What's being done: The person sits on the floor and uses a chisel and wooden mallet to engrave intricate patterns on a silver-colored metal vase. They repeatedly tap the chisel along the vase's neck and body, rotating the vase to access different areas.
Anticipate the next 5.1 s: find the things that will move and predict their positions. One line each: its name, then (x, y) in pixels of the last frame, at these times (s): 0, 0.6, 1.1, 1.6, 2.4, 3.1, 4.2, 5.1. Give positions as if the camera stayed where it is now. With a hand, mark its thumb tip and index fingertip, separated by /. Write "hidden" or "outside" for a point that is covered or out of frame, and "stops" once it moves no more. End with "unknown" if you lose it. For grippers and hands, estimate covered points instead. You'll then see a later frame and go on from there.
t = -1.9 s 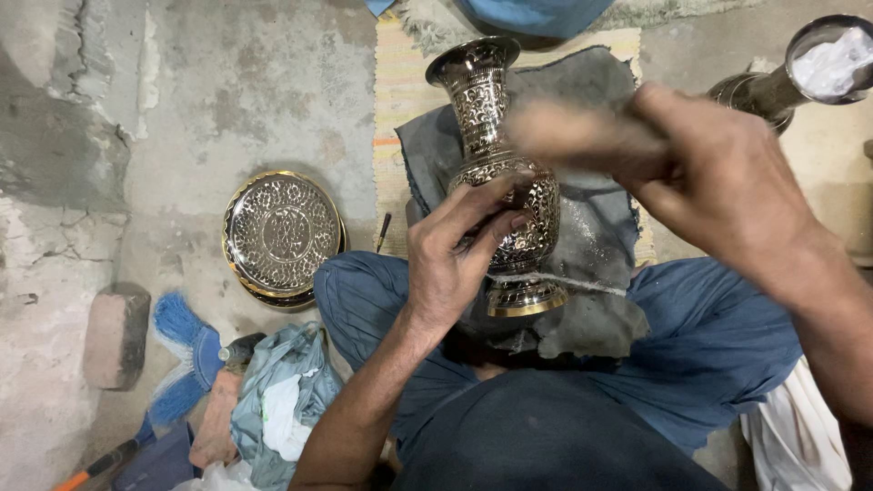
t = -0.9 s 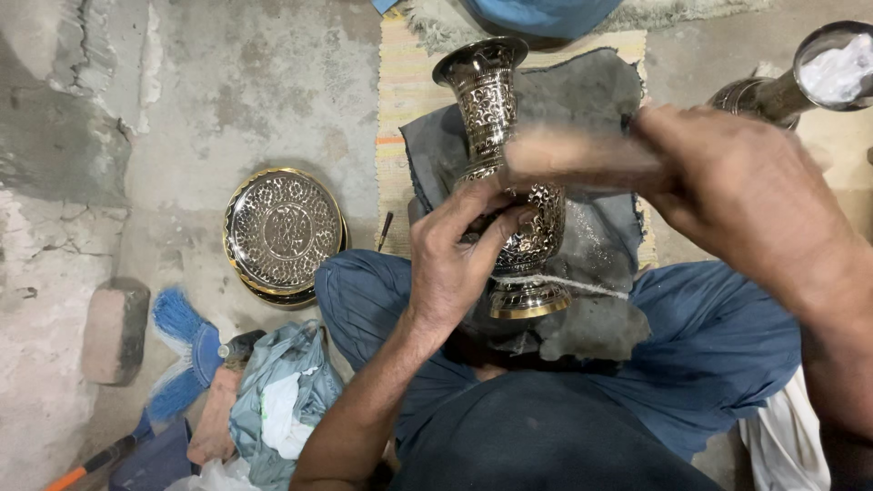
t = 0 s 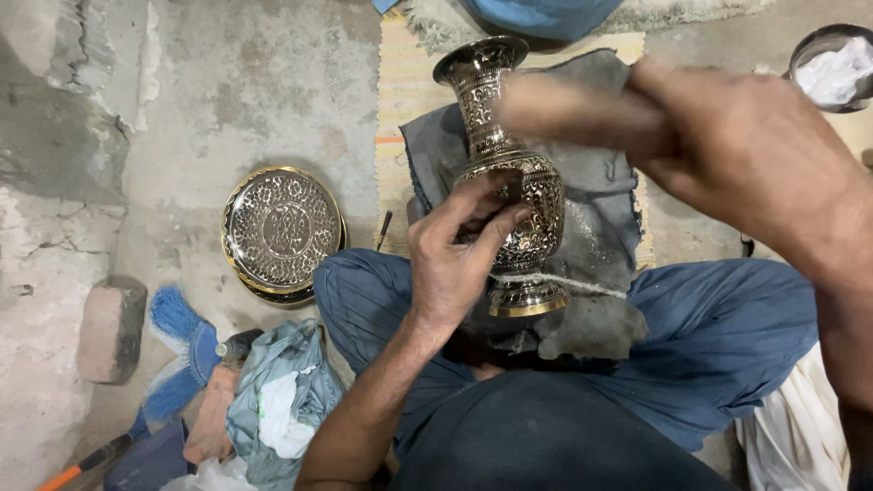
small metal chisel: (507, 192) (490, 188) (515, 181) (502, 190) (509, 181) (516, 190) (505, 227) (491, 214)
wooden mallet stick: (617, 123) (630, 126) (644, 92) (621, 117) (623, 113) (629, 95) (655, 180) (637, 161)
left hand: (517, 216)/(505, 181) (513, 205)/(493, 172) (526, 209)/(510, 170) (523, 209)/(508, 171) (517, 210)/(503, 169) (517, 216)/(509, 178) (520, 245)/(501, 211) (521, 218)/(507, 191)
right hand: (645, 158)/(652, 106) (638, 139)/(656, 108) (669, 89)/(676, 73) (640, 142)/(633, 90) (638, 142)/(651, 87) (644, 154)/(660, 116) (644, 200)/(633, 149) (656, 174)/(654, 124)

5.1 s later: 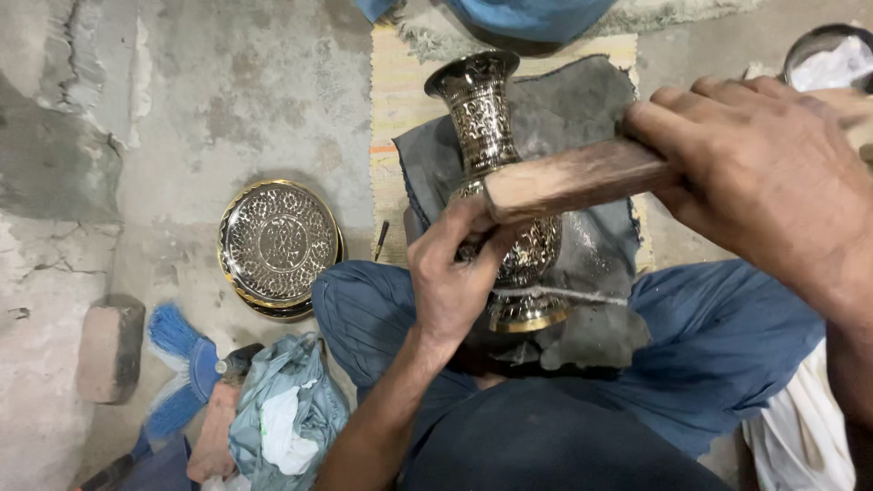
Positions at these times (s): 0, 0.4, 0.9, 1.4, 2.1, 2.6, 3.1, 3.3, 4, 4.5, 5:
small metal chisel: (488, 224) (446, 160) (528, 207) (539, 207) (542, 212) (542, 215) (541, 218) (541, 219) (543, 219) (547, 219) (536, 219)
wooden mallet stick: (634, 166) (620, 163) (603, 207) (752, 190) (687, 207) (686, 209) (674, 225) (711, 225) (708, 213) (640, 231) (621, 232)
left hand: (519, 226)/(504, 200) (469, 183)/(449, 141) (521, 235)/(538, 198) (528, 234)/(546, 199) (527, 236)/(546, 203) (526, 239)/(550, 205) (525, 242)/(550, 210) (524, 244)/(554, 210) (525, 243)/(553, 211) stops
right hand: (654, 179)/(650, 129) (632, 211)/(652, 167) (616, 246)/(626, 196) (645, 202)/(668, 204) (636, 216)/(663, 216) (644, 211)/(681, 202) (631, 226)/(652, 222) (649, 208)/(669, 213) (640, 222)/(667, 216) (634, 237)/(656, 223) (628, 234)/(649, 228)

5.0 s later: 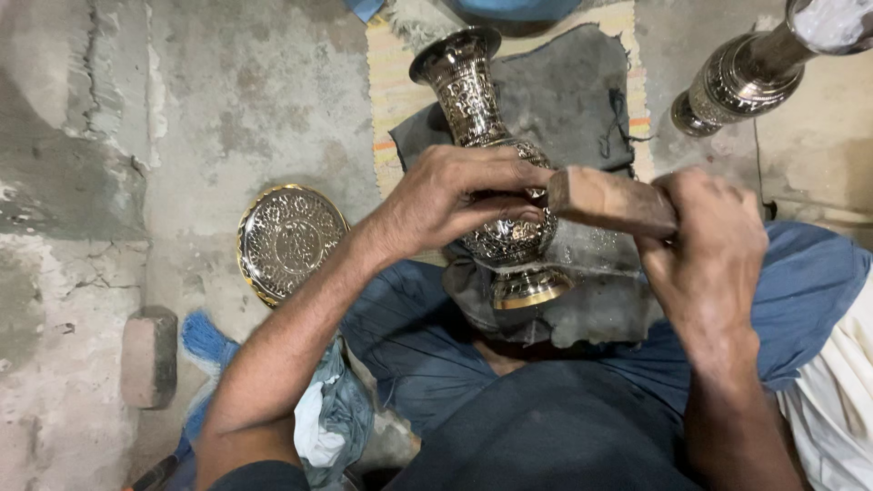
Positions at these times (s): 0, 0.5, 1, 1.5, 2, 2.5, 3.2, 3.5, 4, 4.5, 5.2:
small metal chisel: (537, 199) (549, 190) (546, 203) (555, 181) (551, 183) (552, 180) (558, 181) (557, 183) (552, 187) (559, 189) (555, 195)
wooden mallet stick: (628, 206) (664, 198) (632, 211) (599, 186) (772, 143) (709, 149) (718, 147) (658, 186) (637, 193) (659, 195) (730, 176)
left hand: (534, 221)/(555, 185) (534, 219)/(548, 178) (533, 226)/(559, 192) (546, 214)/(557, 165) (542, 211)/(553, 172) (543, 210)/(551, 169) (547, 210)/(558, 170) (550, 211)/(559, 173) (546, 213)/(562, 173) (544, 220)/(562, 176) (541, 222)/(556, 183)
right hand: (635, 207)/(656, 199) (649, 210)/(674, 191) (648, 212)/(658, 201) (613, 224)/(619, 183) (678, 150)/(694, 155) (639, 181)/(664, 172) (642, 188)/(659, 189) (649, 206)/(652, 191) (645, 201)/(666, 189) (665, 202)/(685, 194) (656, 196)/(679, 194)

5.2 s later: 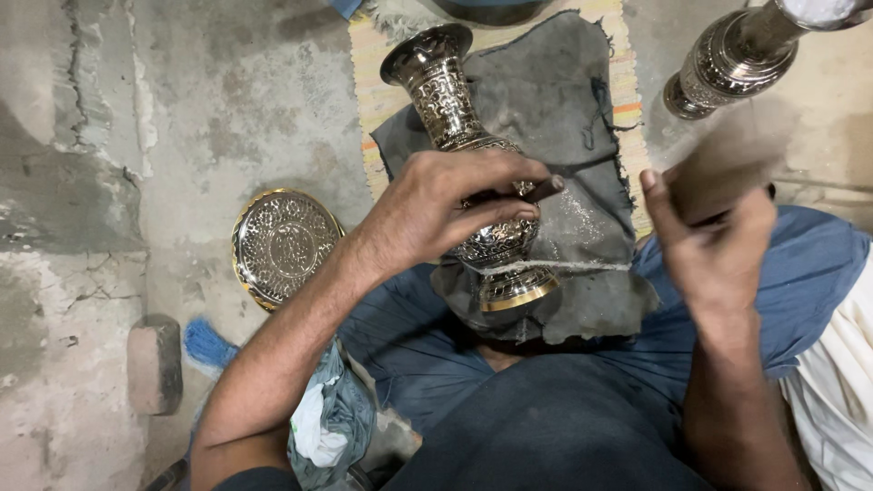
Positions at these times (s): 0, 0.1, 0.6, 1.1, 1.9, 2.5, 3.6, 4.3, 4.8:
engraved silver metal vase: (479, 175) (479, 175) (479, 175) (479, 175) (496, 178) (495, 178) (485, 173) (541, 116) (518, 341)
small metal chisel: (540, 191) (544, 195) (558, 203) (553, 218) (407, 105) (406, 105) hidden (537, 318) (472, 318)
wooden mallet stick: (720, 164) (638, 198) (675, 209) (676, 228) (571, 169) (566, 168) (616, 337) stops
thin white rope loop: (552, 265) (552, 265) (552, 265) (552, 265) (552, 265) (552, 265) (546, 245) (564, 308) (580, 299)
left hand: (527, 219)/(541, 178) (532, 220)/(547, 179) (543, 225)/(574, 187) (533, 232)/(566, 205) (411, 106)/(410, 82) (396, 95)/(401, 75) (538, 293)/(491, 247) (559, 311)/(537, 320) (495, 306)/(486, 286)
right hand: (647, 186)/(671, 183) (644, 198)/(666, 185) (640, 208)/(657, 214) (630, 204)/(648, 211) (554, 186)/(557, 144) (546, 189)/(565, 126) (583, 166)/(600, 128) (527, 2)/outside (618, 396)/(605, 357)

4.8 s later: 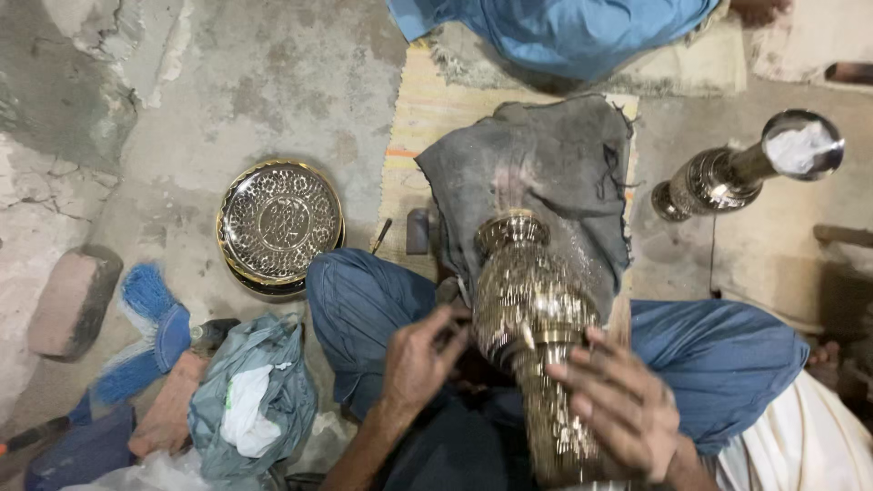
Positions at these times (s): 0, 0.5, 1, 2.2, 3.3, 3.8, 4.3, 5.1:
engraved silver metal vase: (540, 334) (532, 358) stops
small metal chisel: (445, 336) (469, 235) (534, 213) (496, 210) (555, 232) (554, 234) (553, 243) (552, 248)
wooden mallet stick: (621, 334) (621, 334) (621, 334) hidden (654, 226) (677, 192) (660, 219) (661, 239)
thin white rope loop: (567, 330) (590, 321) stops
left hand: (471, 329)/(466, 309) (481, 231)/(475, 209) (538, 232)/(539, 204) (499, 217)/(489, 190) (550, 256)/(562, 216) (546, 258)/(553, 223) (548, 261)/(558, 229) (542, 270)/(560, 236)
right hand: (578, 431)/(578, 389) (543, 467)/(543, 469) (602, 357)/(645, 337) outside/(552, 483) (601, 287)/(633, 214) (634, 260)/(655, 199) (647, 259)/(650, 246) (636, 272)/(663, 263)

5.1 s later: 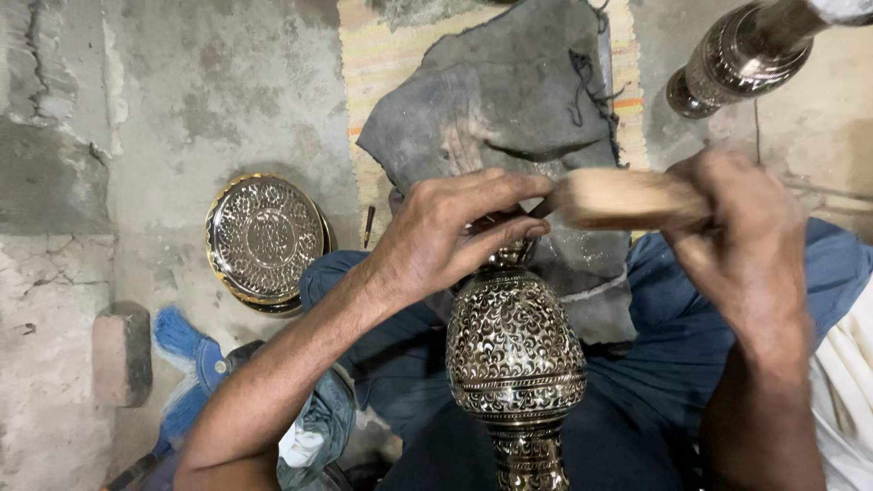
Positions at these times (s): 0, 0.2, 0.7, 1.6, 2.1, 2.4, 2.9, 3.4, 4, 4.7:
small metal chisel: (539, 210) (539, 211) (545, 207) (540, 206) (536, 186) (552, 204) (554, 202) (526, 201) (524, 206) (522, 213)
wooden mallet stick: (644, 199) (640, 195) (659, 194) (645, 197) (673, 175) (661, 200) (644, 199) (626, 158) (712, 161) (633, 197)
left hand: (533, 238)/(545, 193) (532, 239)/(546, 192) (530, 238)/(546, 190) (531, 234)/(548, 191) (533, 221)/(539, 176) (542, 230)/(558, 185) (540, 227)/(551, 184) (518, 227)/(522, 181) stops
right hand: (654, 204)/(684, 188) (666, 201)/(682, 181) (650, 211)/(674, 190) (652, 212)/(676, 191) (668, 201)/(687, 192) (667, 213)/(695, 201) (667, 236)/(687, 211) (668, 175)/(686, 142) (673, 182)/(698, 177) (665, 213)/(686, 186)

